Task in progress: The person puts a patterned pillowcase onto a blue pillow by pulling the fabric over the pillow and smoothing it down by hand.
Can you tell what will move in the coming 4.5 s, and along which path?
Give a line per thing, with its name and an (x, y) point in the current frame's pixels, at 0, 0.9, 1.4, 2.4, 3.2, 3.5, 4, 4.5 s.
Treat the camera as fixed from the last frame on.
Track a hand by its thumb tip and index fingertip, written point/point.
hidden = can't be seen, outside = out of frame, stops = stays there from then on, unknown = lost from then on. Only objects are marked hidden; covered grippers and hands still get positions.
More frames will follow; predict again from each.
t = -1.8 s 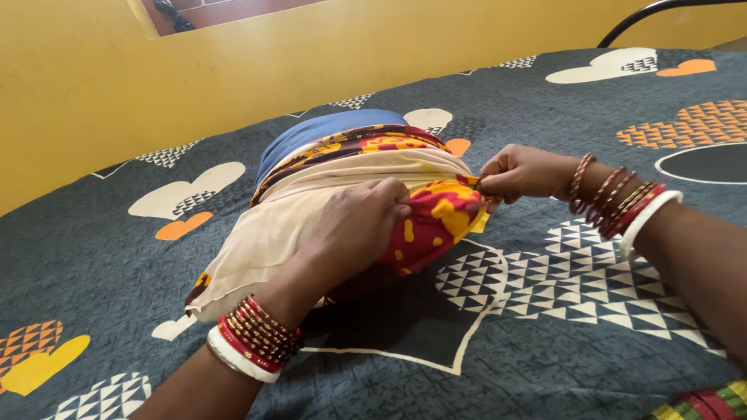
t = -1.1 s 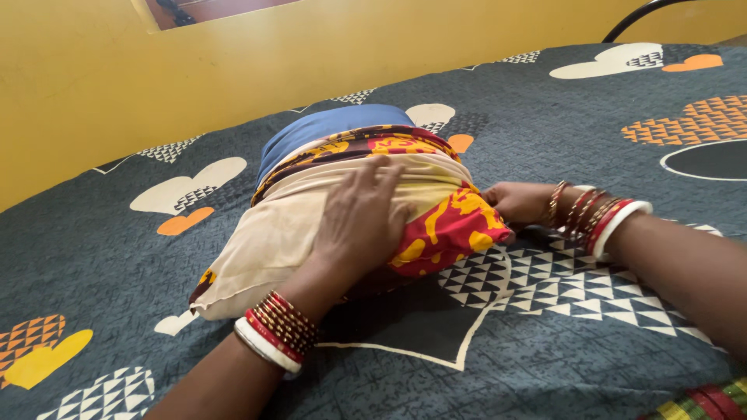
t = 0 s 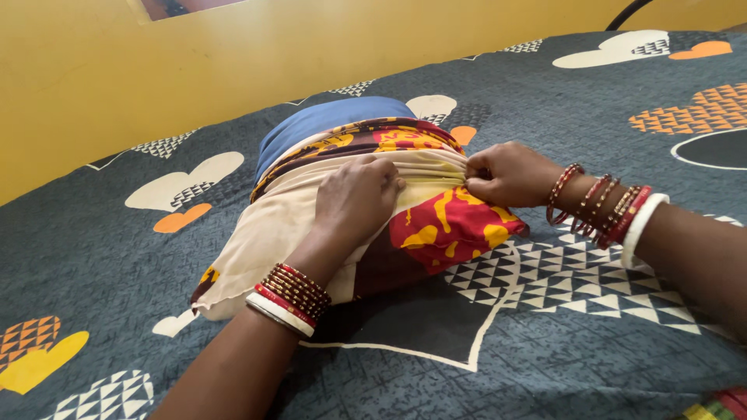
cream, red and yellow patterned pillowcase: (356, 201) (361, 208) (365, 206) (363, 205) (353, 169) (350, 163) (353, 173) (376, 170)
blue pillow: (343, 131) (343, 134) (342, 135) (340, 130) hidden hidden (303, 130) (310, 133)
left hand: (401, 181)/(391, 182) (352, 187)/(342, 152) (346, 169)/(335, 165) (260, 240)/(275, 227) (305, 165)/(303, 155) (303, 166)/(300, 159) (308, 155)/(309, 157) (314, 131)/(316, 141)
right hand: (468, 187)/(468, 185) (466, 181)/(466, 178) (436, 173)/(443, 164) (452, 164)/(456, 163) (364, 220)/(367, 164) (369, 194)/(369, 171) (364, 222)/(366, 199) (295, 206)/(283, 185)

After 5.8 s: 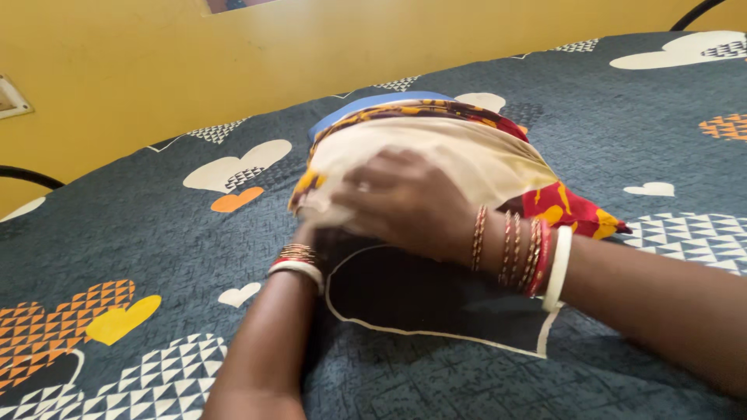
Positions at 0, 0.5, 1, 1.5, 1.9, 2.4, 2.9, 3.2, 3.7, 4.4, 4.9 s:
cream, red and yellow patterned pillowcase: (430, 169) (403, 194) (416, 194) (423, 200) (414, 199) (400, 189) (403, 182) (423, 191) (415, 204) (414, 203) (420, 198)
left hand: (373, 200)/(382, 201) (314, 187)/(320, 184) (332, 189)/(325, 186) (413, 167)/(389, 154) (421, 163)/(399, 137) (504, 248)/(511, 186) (508, 238)/(509, 192) (459, 181)/(454, 153) (363, 181)/(356, 170) (304, 199)/(304, 196) (306, 193)/(304, 191)
right hand: (345, 223)/(335, 203) (416, 170)/(413, 168) (418, 173)/(413, 171) (495, 196)/(506, 190) (485, 168)/(490, 164) (542, 203)/(529, 206) (523, 186)/(529, 180) (539, 139)/(527, 140) (480, 168)/(482, 152) (357, 286)/(335, 234) (377, 268)/(363, 257)

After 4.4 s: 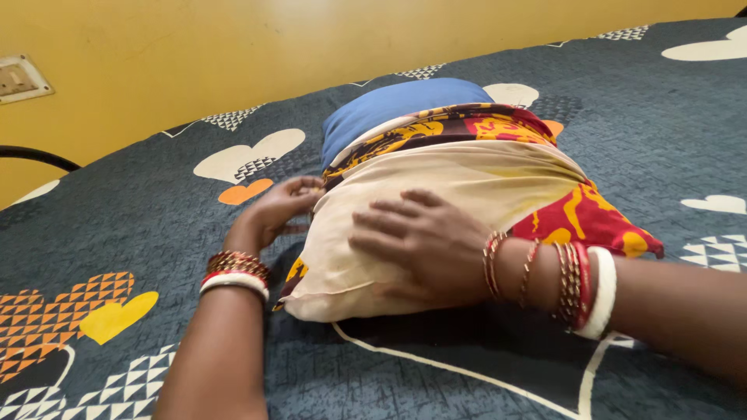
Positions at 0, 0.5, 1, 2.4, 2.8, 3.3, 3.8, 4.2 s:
cream, red and yellow patterned pillowcase: (444, 204) (450, 198) (451, 205) (460, 206) (462, 208) (385, 210) (393, 214) (393, 201)
blue pillow: (412, 113) (410, 112) (409, 110) (433, 109) (440, 112) (457, 115) (459, 117) (466, 116)
left hand: (325, 192)/(325, 189) (328, 184)/(326, 182) (331, 198)/(332, 203) (378, 196)/(332, 185) (383, 282)/(371, 186) (277, 188)/(276, 166) (445, 209)/(405, 155) (489, 268)/(489, 168)
right hand: (380, 295)/(358, 236) (402, 276)/(387, 264) (395, 307)/(377, 278) (558, 149)/(555, 142) (527, 149)/(516, 161) (465, 192)/(485, 174) (482, 261)/(494, 237) (484, 243)/(490, 240)

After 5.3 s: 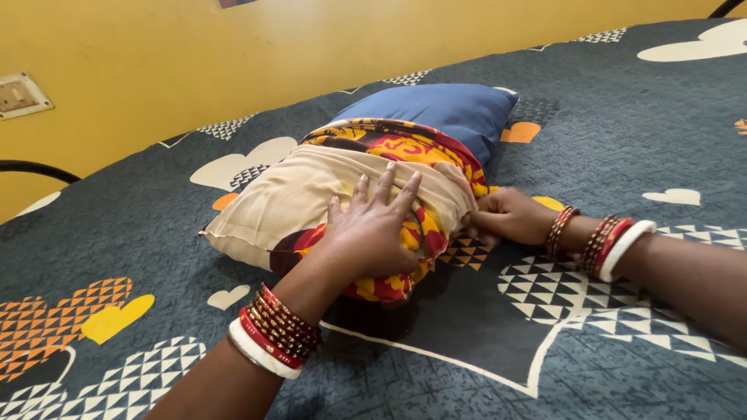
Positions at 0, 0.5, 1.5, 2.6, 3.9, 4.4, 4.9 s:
cream, red and yellow patterned pillowcase: (356, 204) (352, 200) (363, 211) (313, 223) (328, 216) stops
blue pillow: (426, 123) (422, 119) (423, 125) (428, 148) (430, 141) stops
left hand: (415, 270)/(418, 173) (430, 274)/(430, 177) (328, 212)/(250, 230) (304, 207)/(292, 182) (283, 177)/(269, 165) stops
right hand: (462, 216)/(472, 236) (463, 204)/(468, 220) (437, 151)/(480, 150) (384, 217)/(402, 216) (375, 136)/(397, 134) (415, 145)/(424, 147) (373, 196)/(386, 199)

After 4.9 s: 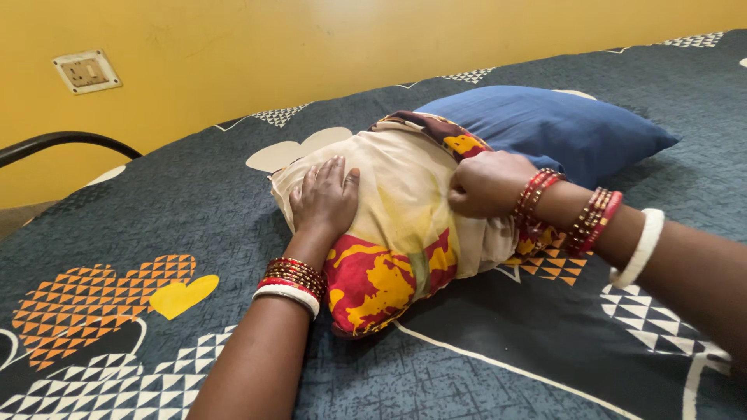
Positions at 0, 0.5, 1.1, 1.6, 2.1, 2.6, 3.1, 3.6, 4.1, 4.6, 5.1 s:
cream, red and yellow patterned pillowcase: (399, 208) (396, 214) (425, 225) (439, 192) (422, 215) (413, 208) (394, 197) (366, 202) (313, 211) (348, 220) (471, 315)
blue pillow: (525, 140) (525, 145) (576, 163) (587, 145) (561, 160) (541, 152) (507, 135) (479, 141) (453, 144) (556, 158) outside
left hand: (355, 172)/(338, 157) (378, 177)/(343, 156) (409, 294)/(428, 196) (413, 249)/(408, 177) (427, 314)/(413, 202) (386, 191)/(367, 165) (337, 156)/(322, 143) (331, 167)/(293, 162) (445, 208)/(422, 161) (426, 259)/(411, 192) (406, 281)/(396, 214)
right hand: (455, 195)/(467, 198) (462, 221)/(516, 240) (467, 267)/(493, 263) (501, 229)/(519, 226) (486, 258)/(482, 248) (402, 220)/(393, 183) (395, 179)/(397, 150) (417, 177)/(420, 147) (447, 208)/(450, 174) (437, 220)/(433, 178) (422, 276)/(409, 218)

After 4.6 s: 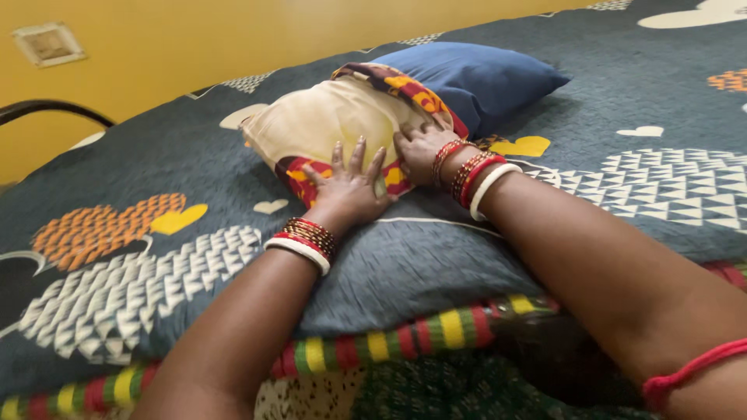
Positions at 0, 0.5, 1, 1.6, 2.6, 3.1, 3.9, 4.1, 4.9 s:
cream, red and yellow patterned pillowcase: (354, 131) (423, 148) (403, 219) (448, 222) (459, 232) (459, 232) (459, 232) (459, 232) (320, 158)
blue pillow: (461, 85) (577, 102) (570, 160) (625, 166) (593, 193) (593, 193) (593, 193) (593, 193) (413, 110)
left hand: (399, 194)/(382, 148) (386, 210)/(373, 162) (388, 254)/(396, 202) (376, 248)/(380, 202) (337, 263)/(324, 259) (372, 262)/(345, 258) (373, 231)/(357, 221) (381, 225)/(361, 213) (378, 231)/(364, 213)
right hand: (404, 168)/(398, 138) (397, 206)/(383, 167) (429, 236)/(403, 196) (448, 235)/(418, 215) (454, 258)/(475, 252) (419, 290)/(405, 272) (444, 280)/(457, 266) (450, 290)/(493, 278) (425, 252)/(440, 250)

